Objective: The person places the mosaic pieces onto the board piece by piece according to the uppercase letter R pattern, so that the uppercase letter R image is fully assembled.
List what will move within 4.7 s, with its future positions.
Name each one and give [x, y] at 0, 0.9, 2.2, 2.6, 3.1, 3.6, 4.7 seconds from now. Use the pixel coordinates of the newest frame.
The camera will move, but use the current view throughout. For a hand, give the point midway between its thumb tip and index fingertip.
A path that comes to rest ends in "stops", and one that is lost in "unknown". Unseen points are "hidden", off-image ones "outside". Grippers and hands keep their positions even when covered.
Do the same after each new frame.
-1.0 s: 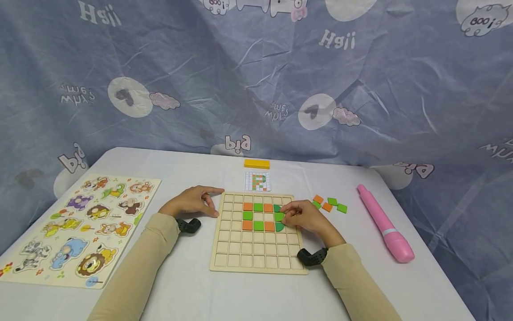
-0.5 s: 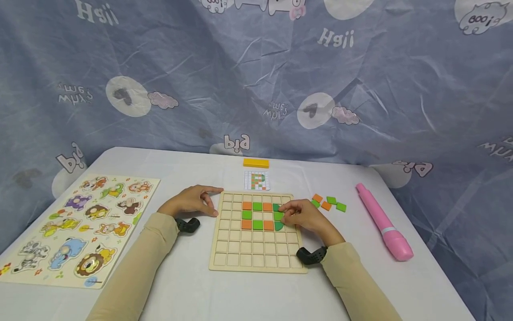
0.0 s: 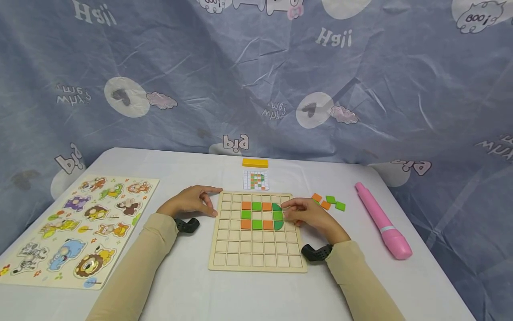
green square tile: [340, 206] hidden [337, 204] [334, 203] [318, 196] [296, 199] [255, 225]
right hand: [289, 211] [335, 197] [347, 210] [343, 207] [326, 198] [303, 202] [264, 227]

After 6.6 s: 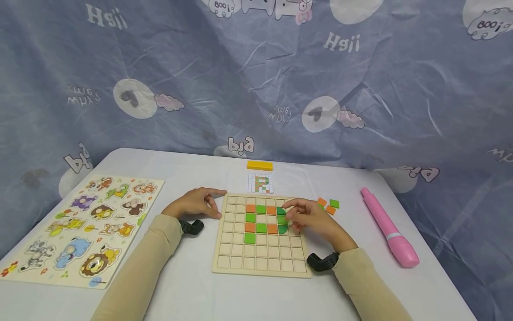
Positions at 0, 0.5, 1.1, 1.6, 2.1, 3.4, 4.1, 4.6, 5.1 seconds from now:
orange square tile: [308, 207] [308, 207] [308, 207] [308, 207] [308, 209] [296, 210] [271, 229] [264, 237] [261, 238]
right hand: [290, 214] [313, 204] [318, 206] [316, 206] [316, 210] [304, 212] [281, 231] [272, 238] [270, 240]

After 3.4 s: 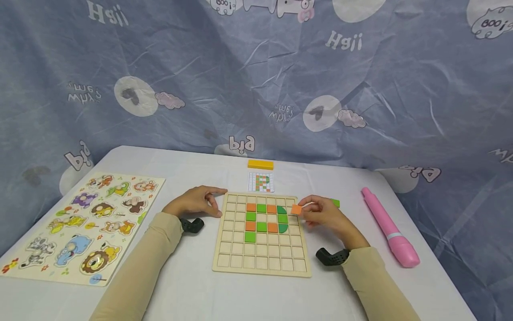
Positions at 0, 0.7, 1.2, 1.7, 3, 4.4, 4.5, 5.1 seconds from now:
orange square tile: [297, 210] [272, 228] [265, 236] stops
right hand: [305, 211] [281, 230] [272, 238] [270, 239] [297, 215] [342, 205] [340, 206] [338, 212]

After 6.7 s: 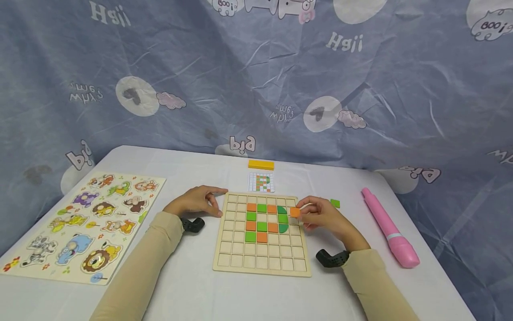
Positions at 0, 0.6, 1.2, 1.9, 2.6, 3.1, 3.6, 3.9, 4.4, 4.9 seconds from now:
orange square tile: [295, 212] [275, 225] [257, 242] [250, 248] stops
right hand: [303, 214] [285, 226] [265, 244] [258, 251] [258, 249] [283, 222] [317, 205] [329, 203] [330, 204] [325, 207]

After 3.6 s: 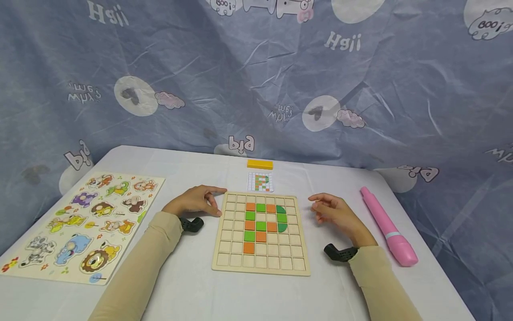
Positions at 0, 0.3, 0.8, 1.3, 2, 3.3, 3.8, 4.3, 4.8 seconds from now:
green square tile: [317, 207] [317, 207] [317, 207] [317, 208] [314, 210] [289, 213] [272, 225] [261, 239] [252, 255]
right hand: [316, 204] [328, 202] [328, 204] [324, 206] [323, 212] [299, 215] [282, 227] [269, 241] [263, 255]

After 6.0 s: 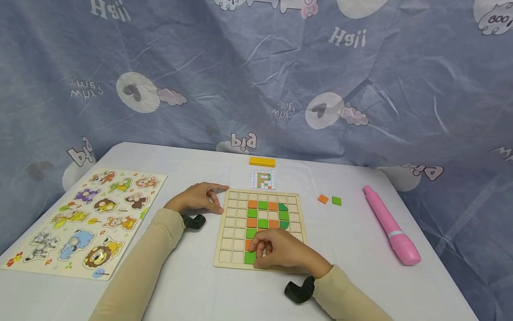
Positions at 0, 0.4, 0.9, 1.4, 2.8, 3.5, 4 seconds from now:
orange square tile: [323, 199] [323, 199] [323, 199] [323, 199] [322, 200] [314, 206] [302, 231]
right hand: [259, 260] [267, 239] [312, 198] [332, 194] [331, 202] [322, 207] [313, 235]

